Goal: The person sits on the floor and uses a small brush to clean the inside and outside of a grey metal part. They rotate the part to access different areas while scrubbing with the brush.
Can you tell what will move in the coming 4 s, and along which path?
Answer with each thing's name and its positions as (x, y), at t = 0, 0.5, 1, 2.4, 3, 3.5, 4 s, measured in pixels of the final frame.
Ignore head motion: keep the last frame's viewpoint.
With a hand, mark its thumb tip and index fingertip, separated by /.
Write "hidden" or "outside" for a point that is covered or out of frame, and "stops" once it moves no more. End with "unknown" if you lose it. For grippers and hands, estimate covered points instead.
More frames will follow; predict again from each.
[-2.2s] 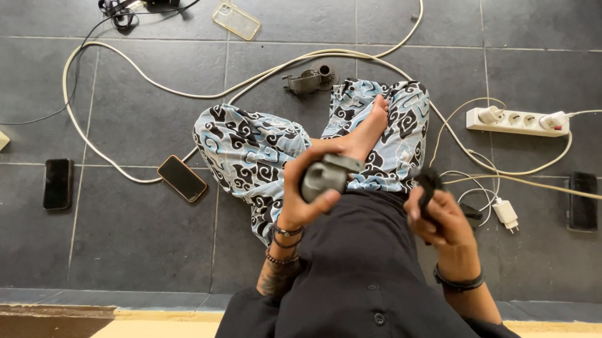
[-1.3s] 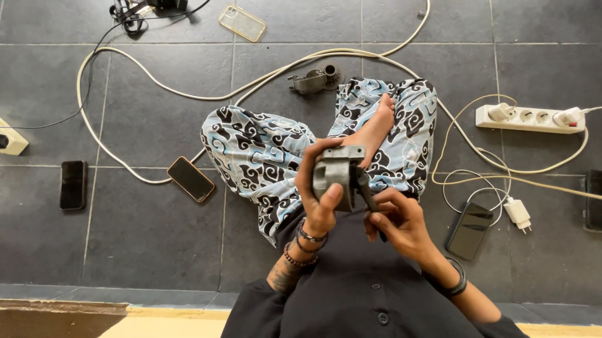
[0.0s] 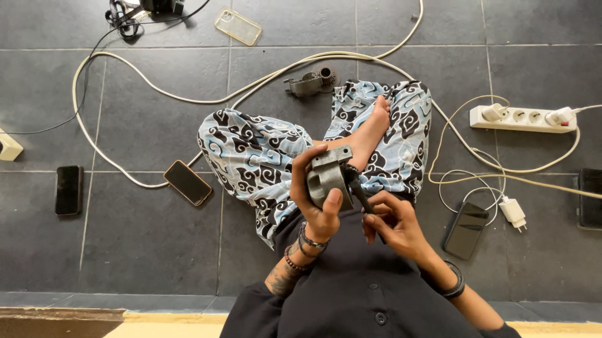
grey metal housing part: (329, 178) (329, 178) (331, 177) (311, 165) (327, 172) (343, 176) (343, 177)
small black brush: (363, 200) (365, 199) (368, 194) (351, 197) (362, 193) (371, 186) (370, 188)
left hand: (334, 187)/(320, 144) (332, 187)/(320, 145) (333, 183)/(324, 142) (288, 164)/(300, 124) (322, 170)/(328, 132) (347, 169)/(350, 140) (343, 169)/(350, 141)
right hand: (366, 216)/(361, 212) (368, 217)/(364, 213) (372, 211)/(367, 206) (377, 215)/(366, 207) (377, 211)/(370, 201) (381, 202)/(377, 189) (378, 202)/(374, 188)

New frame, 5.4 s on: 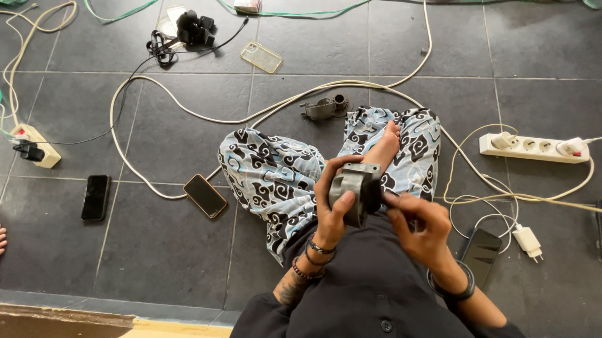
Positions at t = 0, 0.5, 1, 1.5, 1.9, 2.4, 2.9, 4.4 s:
grey metal housing part: (354, 192) (353, 195) (333, 183) (337, 187) (332, 185) (331, 183) (339, 184) (327, 185)
small black brush: (382, 197) (381, 211) (359, 219) (362, 217) (367, 212) (363, 215) (371, 210) (359, 223)
left hand: (351, 192)/(358, 155) (344, 191)/(357, 158) (315, 169)/(335, 146) (312, 175)/(331, 147) (308, 173)/(328, 145) (307, 174)/(329, 146) (320, 176)/(340, 148) (306, 186)/(322, 152)
right hand: (387, 208)/(387, 200) (386, 221)/(383, 211) (380, 238)/(373, 229) (376, 230)/(369, 224) (379, 226)/(373, 221) (379, 230)/(372, 226) (381, 225)/(376, 219) (379, 236)/(372, 231)

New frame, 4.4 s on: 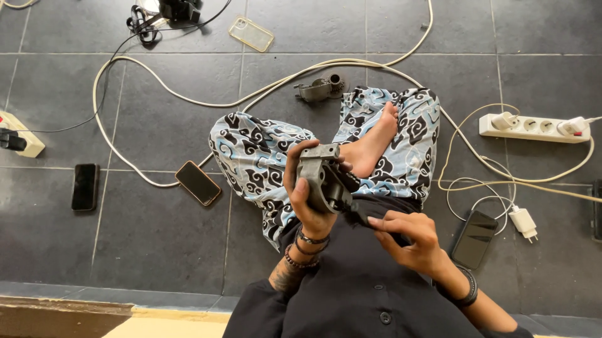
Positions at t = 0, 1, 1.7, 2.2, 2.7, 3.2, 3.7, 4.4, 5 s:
grey metal housing part: (322, 177) (335, 175) (322, 176) (330, 177) (329, 183) (316, 182) (327, 185) (326, 181) (343, 191)
small black brush: (356, 214) (368, 207) (360, 205) (365, 204) (365, 200) (357, 213) (364, 201) (364, 199) (372, 201)
left hand: (300, 180)/(316, 142) (311, 161)/(336, 135) (299, 170)/(319, 137) (311, 174)/(327, 138) (310, 185)/(324, 146) (295, 188)/(311, 147) (307, 186)/(319, 146) (308, 185)/(319, 147) (342, 203)/(336, 161)
right hand: (377, 227)/(370, 223) (388, 214)/(378, 214) (379, 215)/(371, 216) (376, 212)/(370, 212) (378, 206)/(372, 206) (374, 217)/(366, 218) (376, 209)/(371, 207) (375, 208)/(371, 208) (368, 210)/(373, 201)

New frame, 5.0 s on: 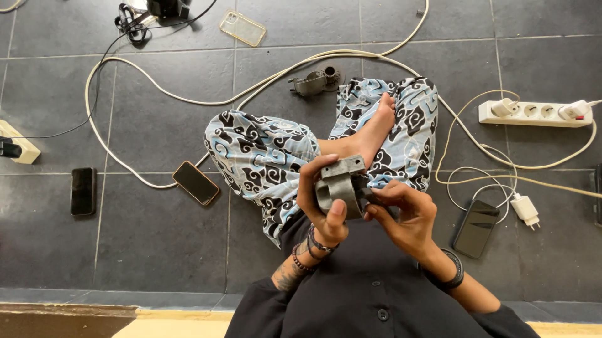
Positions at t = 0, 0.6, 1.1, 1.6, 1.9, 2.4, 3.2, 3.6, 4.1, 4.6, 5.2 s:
grey metal housing part: (340, 188) (336, 181) (331, 185) (334, 185) (326, 186) (335, 188) (354, 193) (350, 196) (332, 188) (324, 188) (297, 201)
small black brush: (371, 196) (366, 195) (376, 194) (374, 175) (362, 191) (362, 190) (375, 198) (369, 197) (352, 191) (359, 190) (353, 188)
left hand: (339, 201)/(332, 157) (334, 196)/(324, 154) (322, 197)/(317, 160) (319, 191)/(322, 153) (306, 193)/(313, 152) (332, 204)/(326, 161) (351, 206)/(341, 169) (348, 211)/(337, 173) (323, 198)/(316, 161) (315, 199)/(318, 157) (291, 209)/(297, 166)
right hand: (367, 205)/(372, 195) (366, 206)/(369, 197) (379, 204)/(384, 195) (364, 187)/(363, 180) (352, 199)/(356, 205) (374, 193)/(369, 211) (377, 199)/(366, 208) (371, 203)/(365, 210) (361, 192)/(364, 208) (373, 196)/(372, 214) (361, 197)/(354, 196)

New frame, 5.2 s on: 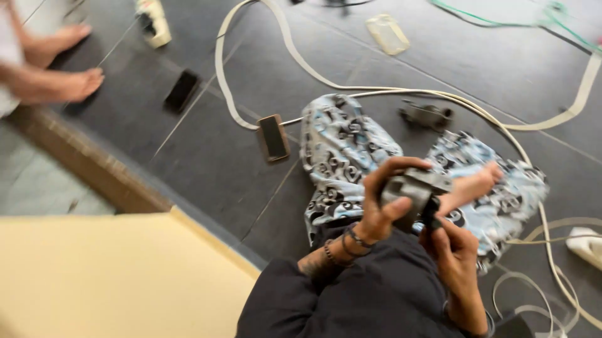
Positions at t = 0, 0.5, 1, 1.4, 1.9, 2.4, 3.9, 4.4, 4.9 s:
grey metal housing part: (412, 196) (400, 188) (439, 208) (434, 199) (439, 205) (426, 199) (425, 202) (437, 216) (441, 223)
small black brush: (432, 216) (420, 224) (444, 231) (443, 224) (434, 225) (467, 219) (435, 228) (438, 242) (437, 246)
left hand: (409, 199)/(425, 166) (396, 187)/(416, 154) (428, 213)/(455, 181) (431, 206)/(443, 170) (436, 215)/(447, 180) (424, 204)/(441, 168) (419, 201)/(442, 174) (436, 220)/(458, 189) (440, 228)/(464, 199)
right hand: (437, 228)/(425, 223) (430, 235)/(431, 258) (450, 234)/(438, 258) (458, 233)/(442, 254) (442, 227)/(428, 249) (435, 209)/(447, 205) (434, 234)/(423, 212) (439, 244)/(430, 250) (440, 249)/(425, 249)

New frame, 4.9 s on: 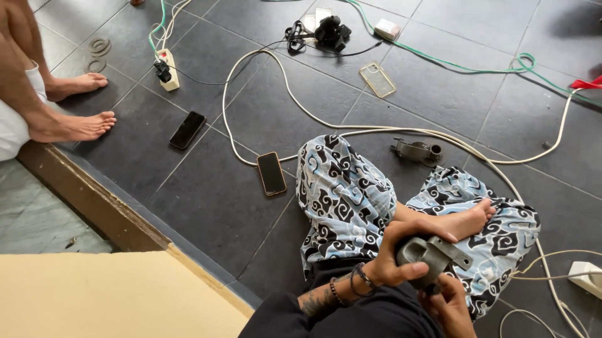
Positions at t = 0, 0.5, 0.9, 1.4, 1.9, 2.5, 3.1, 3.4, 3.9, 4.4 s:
grey metal housing part: (429, 260) (428, 261) (428, 260) (431, 262) (438, 276) (433, 270) (437, 268) (436, 268) (442, 268) (439, 264)
small black brush: (433, 287) (433, 286) (442, 281) (436, 290) (447, 299) (434, 304) (425, 284) (429, 283) (451, 287) (434, 286)
left hand: (427, 264)/(449, 238) (427, 267)/(450, 241) (425, 266)/(450, 241) (427, 266)/(452, 242) (435, 283)/(461, 259) (430, 275)/(456, 253) (435, 277)/(445, 254) (435, 276)/(447, 254) (441, 276)/(454, 254) (439, 274)/(452, 250)
right hand: (435, 290)/(422, 290) (430, 285)/(432, 299) (441, 284)/(437, 297) (437, 296)/(428, 295) (443, 289)/(435, 284) (430, 301)/(421, 284) (431, 292)/(428, 299) (431, 290)/(429, 298) (455, 289)/(438, 286) (436, 283)/(423, 278)

